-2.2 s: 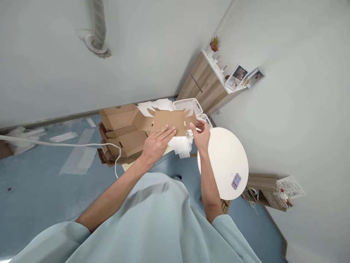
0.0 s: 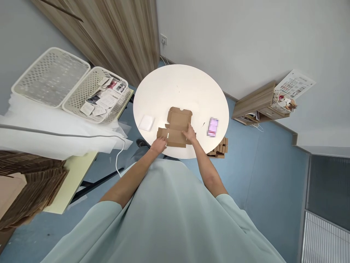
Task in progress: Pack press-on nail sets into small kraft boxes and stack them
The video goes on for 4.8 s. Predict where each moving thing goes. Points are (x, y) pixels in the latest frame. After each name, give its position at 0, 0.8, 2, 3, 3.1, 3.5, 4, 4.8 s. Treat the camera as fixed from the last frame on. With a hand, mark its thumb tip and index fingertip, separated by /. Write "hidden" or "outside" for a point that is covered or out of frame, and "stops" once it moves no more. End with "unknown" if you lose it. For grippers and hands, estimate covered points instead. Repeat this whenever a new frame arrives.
left hand: (165, 147)/(168, 142) (162, 137)/(159, 134) (167, 136)/(166, 134) (170, 143)/(171, 128) stops
right hand: (183, 131)/(187, 122) (176, 146)/(184, 129) (176, 147)/(182, 128) (176, 147)/(181, 129) (175, 146)/(181, 129) (192, 140)/(194, 139) (183, 137)/(185, 139) (186, 139)/(185, 141)

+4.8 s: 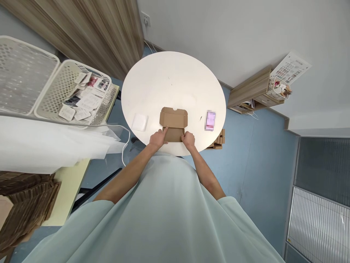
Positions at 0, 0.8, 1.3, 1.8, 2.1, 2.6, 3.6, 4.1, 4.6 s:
white foam-wrapped packet: (140, 121) (141, 120) (152, 123) (174, 129) (175, 132) (173, 132) (173, 129) hidden hidden
left hand: (167, 142)/(167, 126) (145, 123)/(134, 118) (151, 125)/(145, 121) (172, 132)/(167, 128) (172, 137)/(171, 131) (173, 138)/(171, 134) (166, 118)/(159, 107) (168, 136)/(162, 120) (164, 143)/(166, 133)
right hand: (183, 135)/(183, 137) (189, 134)/(189, 137) (183, 130)/(184, 133) (177, 132)/(181, 130) (179, 134)/(179, 132) (178, 136)/(176, 133) (184, 117)/(188, 111) (182, 136)/(185, 125) (182, 142)/(183, 132)

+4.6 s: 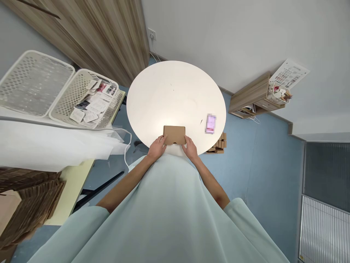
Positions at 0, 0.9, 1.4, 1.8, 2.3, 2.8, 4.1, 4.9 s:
small kraft cardboard box: (174, 135) (175, 135) (176, 132) (177, 131) (176, 132) (176, 132) (175, 132) (177, 146)
left hand: (165, 145)/(167, 135) (164, 142)/(165, 134) (165, 131)/(166, 129) (167, 128)/(167, 129) (164, 132)/(167, 125) (163, 131)/(168, 127) (165, 130)/(165, 127) (168, 149)/(166, 147)
right hand: (183, 144)/(183, 134) (184, 144)/(184, 136) (187, 134)/(185, 132) (187, 132)/(186, 131) (188, 135)/(185, 131) (187, 136)/(185, 132) (186, 133)/(186, 130) (187, 152)/(185, 151)

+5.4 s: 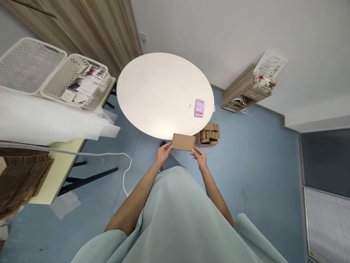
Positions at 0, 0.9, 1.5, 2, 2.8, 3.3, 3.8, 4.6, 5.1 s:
small kraft cardboard box: (183, 142) (221, 145) (224, 137) (215, 134) (206, 135) (209, 132) (209, 132) hidden hidden
left hand: (174, 144)/(173, 143) (214, 145)/(210, 145) (217, 142)/(215, 141) unknown
right hand: (193, 149)/(194, 148) (228, 152)/(227, 154) (232, 140)/(231, 142) (221, 138)/(221, 139) (211, 139)/(211, 139) (220, 137)/(222, 138) (230, 129)/(230, 131) (195, 128)/(197, 128) (163, 118)/(167, 118)

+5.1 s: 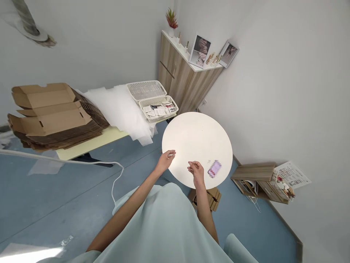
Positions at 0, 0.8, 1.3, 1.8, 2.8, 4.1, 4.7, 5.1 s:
card of dark blue press-on nails: hidden hidden hidden hidden (194, 126) (187, 123) stops
left hand: (174, 155)/(176, 151) (158, 117)/(159, 116) (153, 108)/(154, 107) (152, 104)/(153, 108) (189, 125)/(186, 129) (187, 124)/(183, 121) (185, 120)/(188, 123) (186, 120)/(189, 125)
right hand: (190, 162)/(191, 163) (184, 134)/(184, 138) (175, 128)/(177, 133) (172, 129)/(175, 135) (199, 124)/(198, 129) (194, 121)/(192, 125) stops

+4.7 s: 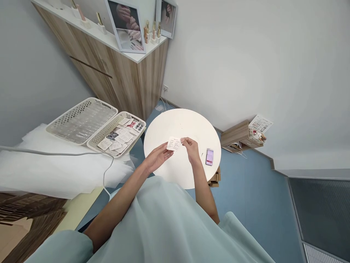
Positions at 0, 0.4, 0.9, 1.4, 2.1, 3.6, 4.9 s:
card of dark blue press-on nails: (174, 144) (173, 144) (170, 144) (177, 148) (177, 153) (182, 144) (160, 159)
left hand: (168, 145)/(171, 143) (169, 146)/(173, 145) (171, 149)/(166, 142) (171, 150)/(169, 148) (174, 148)/(172, 153) (178, 143)/(177, 143) (151, 158)/(150, 155)
right hand: (181, 138)/(180, 142) (179, 139)/(178, 141) (176, 141)/(176, 145) (184, 145)/(184, 148) (183, 154)/(183, 155) (190, 147)/(185, 147) (157, 164)/(157, 151)

